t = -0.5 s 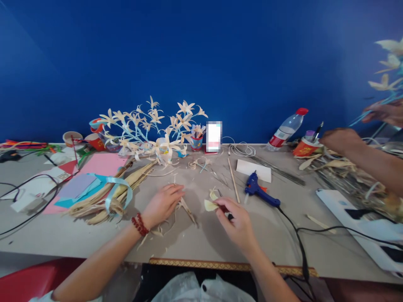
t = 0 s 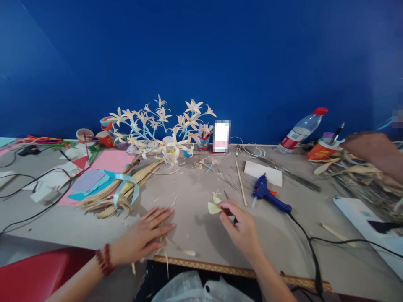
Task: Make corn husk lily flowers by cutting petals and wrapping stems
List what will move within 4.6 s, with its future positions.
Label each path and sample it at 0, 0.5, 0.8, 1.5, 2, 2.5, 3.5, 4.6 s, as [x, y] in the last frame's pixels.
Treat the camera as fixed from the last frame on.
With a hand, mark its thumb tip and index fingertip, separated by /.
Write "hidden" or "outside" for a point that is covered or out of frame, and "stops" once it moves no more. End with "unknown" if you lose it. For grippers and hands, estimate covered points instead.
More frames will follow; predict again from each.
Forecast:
pale yellow-green corn husk strip: [215, 206] [204, 204] [215, 209] [209, 213] [182, 193] [163, 193] stops
small corn husk scraps: [157, 250] [135, 276] hidden hidden hidden hidden hidden hidden
left hand: [161, 245]/[175, 229] [150, 226]/[159, 211] [182, 208]/[185, 188] [180, 232]/[188, 216] [171, 201]/[172, 201] [185, 205]/[186, 211] [197, 206]/[206, 207] [197, 205]/[203, 205]
right hand: [223, 212]/[217, 209] [213, 210]/[207, 207] [225, 214]/[219, 212] [219, 217]/[210, 212] [223, 217]/[214, 209] [232, 214]/[227, 214] [233, 178]/[235, 178] [226, 173]/[227, 169]

